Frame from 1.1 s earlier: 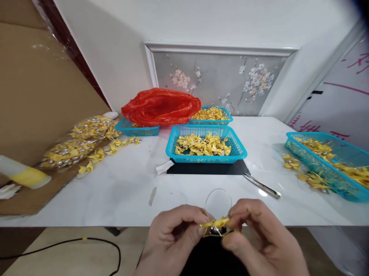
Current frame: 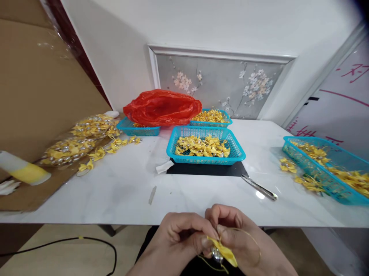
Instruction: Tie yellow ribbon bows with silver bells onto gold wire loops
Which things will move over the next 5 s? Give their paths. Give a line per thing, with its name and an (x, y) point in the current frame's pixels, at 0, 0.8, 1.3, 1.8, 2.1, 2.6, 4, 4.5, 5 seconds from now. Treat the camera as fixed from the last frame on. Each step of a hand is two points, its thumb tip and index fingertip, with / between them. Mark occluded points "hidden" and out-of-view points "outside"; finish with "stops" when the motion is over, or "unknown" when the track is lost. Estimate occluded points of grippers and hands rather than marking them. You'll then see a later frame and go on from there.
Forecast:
yellow ribbon bow with silver bell and gold loop: (221, 252) (218, 245) (204, 219) (202, 216) (210, 231) (216, 246) hidden hidden (140, 269)
left hand: (218, 235)/(219, 247) (215, 231)/(217, 243) (204, 206)/(202, 215) (203, 207)/(203, 217) (219, 237)/(217, 227) (229, 260)/(221, 245) unknown
right hand: (219, 234)/(213, 230) (237, 189)/(238, 189) (244, 212)/(239, 219) (220, 232)/(214, 239) (218, 211)/(210, 219) (242, 188)/(232, 181) unknown

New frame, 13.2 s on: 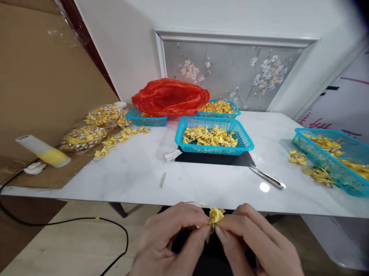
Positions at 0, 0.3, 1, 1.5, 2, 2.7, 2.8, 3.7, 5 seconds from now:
yellow ribbon bow with silver bell and gold loop: (213, 219) (214, 220) (207, 211) (205, 220) (208, 223) (204, 223) (205, 224) (210, 217) (211, 220)
left hand: (202, 226)/(214, 231) (206, 222)/(209, 222) (201, 218)/(208, 221) (210, 223)/(201, 223) (212, 228)/(203, 227) (204, 226)/(212, 226) (203, 225)/(213, 228) (207, 223)/(208, 213) (205, 215)/(208, 223)

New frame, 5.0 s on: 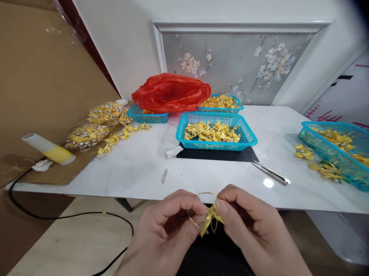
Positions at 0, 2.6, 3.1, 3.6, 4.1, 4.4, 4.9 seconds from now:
yellow ribbon bow with silver bell and gold loop: (210, 216) (200, 197) (200, 205) (201, 207) (201, 204) (194, 195) (193, 197)
left hand: (205, 211)/(208, 219) (204, 208)/(212, 214) (197, 196)/(200, 210) (198, 195)/(199, 208) (203, 197)/(203, 216) (198, 196)/(196, 212) (192, 193)/(188, 212)

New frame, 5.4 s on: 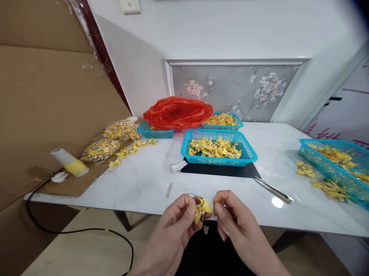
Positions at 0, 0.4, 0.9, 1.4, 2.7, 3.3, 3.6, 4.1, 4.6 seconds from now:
yellow ribbon bow with silver bell and gold loop: (202, 209) (204, 208) (201, 215) (208, 223) (202, 217) (194, 205) (211, 198) (210, 202) (208, 209)
silver thread snips: (274, 190) (274, 190) (274, 190) (274, 190) (274, 190) (274, 190) (269, 181) (266, 180) (225, 215)
left hand: (200, 202)/(197, 217) (205, 207)/(202, 227) (198, 199)/(193, 217) (195, 202)/(195, 215) (209, 213)/(197, 223) (199, 200)/(190, 210) (217, 191)/(207, 199) (211, 193)/(202, 186) (211, 196)/(207, 193)
right hand: (220, 201)/(216, 205) (209, 208)/(208, 219) (216, 213)/(207, 218) (224, 218)/(216, 229) (230, 211)/(220, 222) (250, 195)/(246, 203) (278, 181)/(273, 181) (266, 188)/(262, 192) (230, 222)/(221, 215)

